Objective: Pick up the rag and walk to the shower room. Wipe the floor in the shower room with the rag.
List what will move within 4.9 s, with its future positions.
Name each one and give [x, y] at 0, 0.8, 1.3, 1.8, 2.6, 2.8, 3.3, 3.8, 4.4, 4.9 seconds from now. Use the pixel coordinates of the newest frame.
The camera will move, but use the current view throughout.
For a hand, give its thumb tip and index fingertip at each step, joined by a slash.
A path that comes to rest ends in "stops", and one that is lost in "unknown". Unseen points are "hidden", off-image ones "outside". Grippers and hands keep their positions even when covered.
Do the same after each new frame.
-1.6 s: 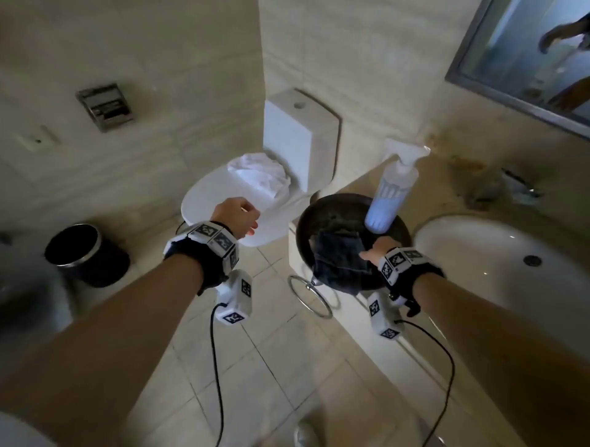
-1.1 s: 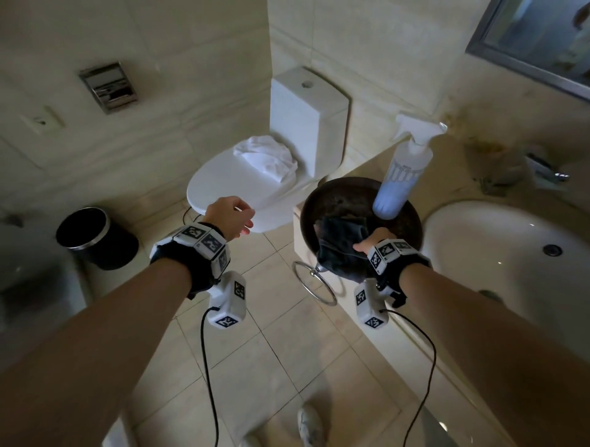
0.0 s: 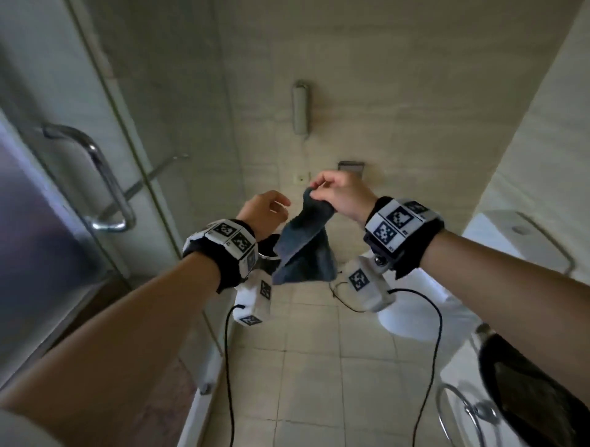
dark grey rag: [305, 242] outside outside outside outside outside outside [17, 374] [57, 401] [63, 399]
left hand: [281, 214]/[290, 206] outside outside outside outside outside outside outside [21, 431]/[17, 432] outside
right hand: [310, 195]/[309, 192] outside outside outside outside outside outside [18, 357]/[18, 357] [59, 401]/[54, 395] [60, 426]/[48, 417]

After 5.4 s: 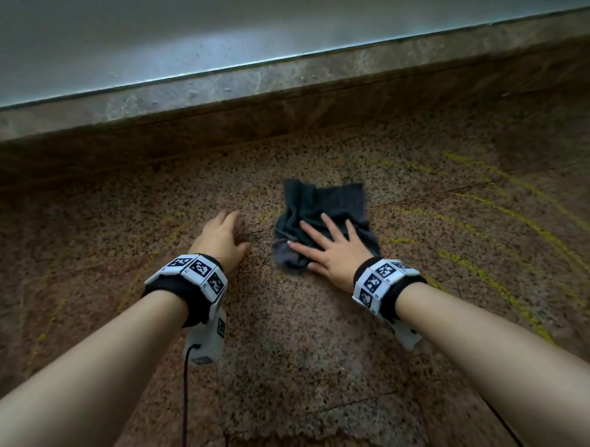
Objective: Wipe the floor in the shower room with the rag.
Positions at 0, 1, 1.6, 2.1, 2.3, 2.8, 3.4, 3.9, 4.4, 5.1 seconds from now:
dark grey rag: [323, 222] [360, 221] [344, 240] [343, 230] [337, 241] [350, 220] [336, 229] [337, 238] [330, 211] [328, 227]
left hand: [248, 238]/[237, 205] [266, 253]/[253, 210] [266, 255]/[254, 212] [271, 257]/[254, 211] stops
right hand: [306, 262]/[290, 238] [342, 249]/[343, 214] [320, 290]/[308, 251] [322, 266]/[322, 224] [316, 285]/[312, 238] [331, 244]/[334, 204] [322, 259]/[317, 218] [321, 273]/[320, 229] [308, 227]/[313, 186] [307, 254]/[309, 214]

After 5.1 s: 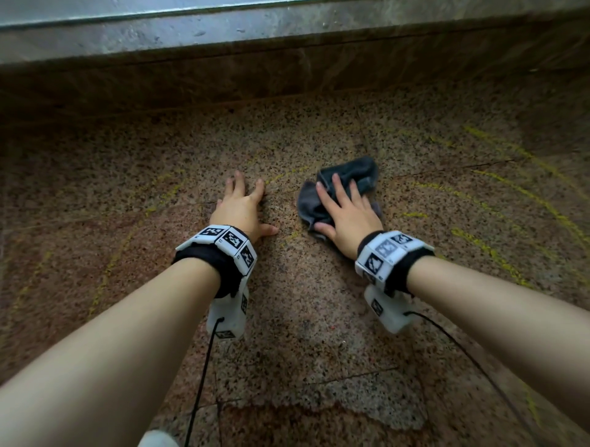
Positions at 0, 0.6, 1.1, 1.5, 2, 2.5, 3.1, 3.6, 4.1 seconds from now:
dark grey rag: [338, 195] [340, 221] [325, 167] [332, 188] [317, 156] [375, 147] [329, 146] [349, 145] [346, 212]
right hand: [314, 223]/[319, 181] [316, 257]/[320, 213] [299, 174]/[309, 135] [310, 217]/[315, 175] [292, 165]/[303, 122] [348, 152]/[370, 119] [312, 161]/[309, 131] [320, 170]/[319, 140] [336, 248]/[312, 214]

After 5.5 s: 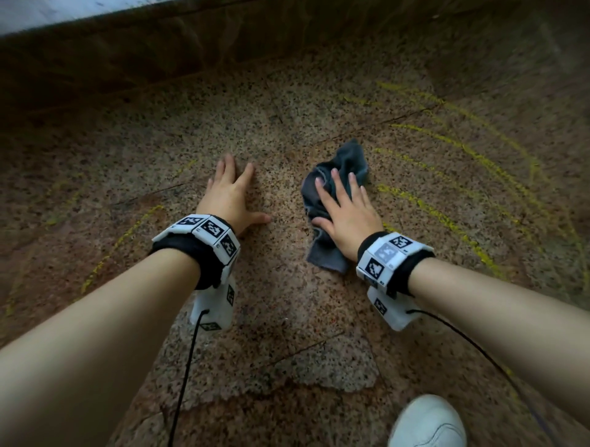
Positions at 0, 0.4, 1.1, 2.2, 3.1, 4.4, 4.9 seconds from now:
dark grey rag: [334, 203] [336, 190] [324, 188] [342, 187] [349, 192] [349, 194] [358, 194]
right hand: [312, 218]/[318, 178] [309, 209]/[320, 166] [296, 201]/[307, 159] [323, 203]/[323, 173] [322, 215]/[341, 172] [325, 201]/[344, 161] [332, 210]/[353, 173]

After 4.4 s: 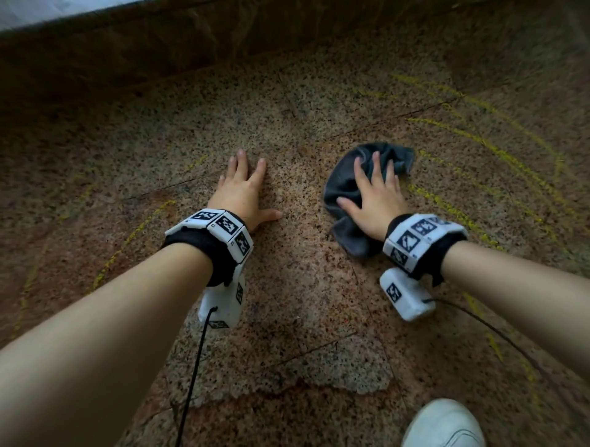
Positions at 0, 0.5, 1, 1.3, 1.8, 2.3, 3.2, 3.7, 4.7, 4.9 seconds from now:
dark grey rag: [363, 190] [373, 190] [387, 174] [393, 191] [407, 179] [406, 212] [409, 213] [412, 155] [321, 117] [357, 109]
left hand: [281, 212]/[261, 154] [281, 213]/[261, 154] [318, 218]/[299, 156] [325, 222]/[310, 158] [325, 221]/[311, 158] [323, 221]/[311, 159] [322, 222]/[312, 159] [324, 221]/[312, 159] [276, 183]/[240, 138] [276, 183]/[240, 138]
right hand: [338, 198]/[358, 156] [345, 206]/[367, 169] [361, 176]/[388, 142] [364, 206]/[389, 169] [379, 182]/[408, 147] [375, 227]/[401, 187] [381, 220]/[407, 181] [384, 156]/[413, 123] [299, 125]/[306, 89] [334, 109]/[355, 77]

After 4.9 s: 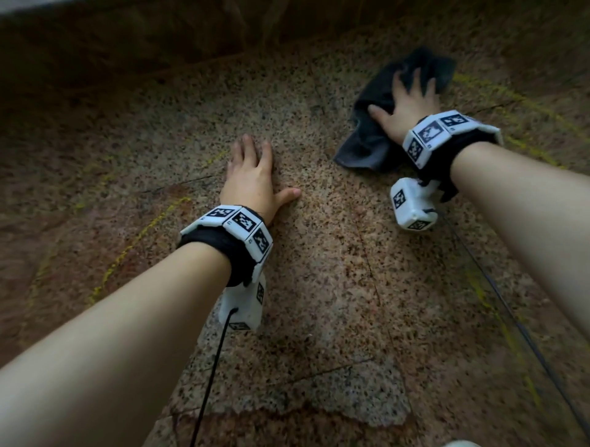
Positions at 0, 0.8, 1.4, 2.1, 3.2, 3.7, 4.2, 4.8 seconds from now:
dark grey rag: [395, 109] [380, 108] [453, 151] [421, 100] [451, 106] [462, 131] [475, 119] [469, 175]
left hand: [298, 186]/[263, 135] [300, 174]/[265, 126] [373, 159]/[356, 105] [367, 168]/[354, 109] [366, 169]/[354, 108] [366, 169]/[354, 110] [365, 169]/[354, 110] [375, 176]/[368, 112]
right hand: [369, 108]/[396, 72] [357, 114]/[371, 78] [428, 158]/[450, 122] [392, 106]/[401, 71] [433, 110]/[442, 76] [430, 144]/[450, 110] [449, 118]/[479, 82] [434, 193]/[465, 154]

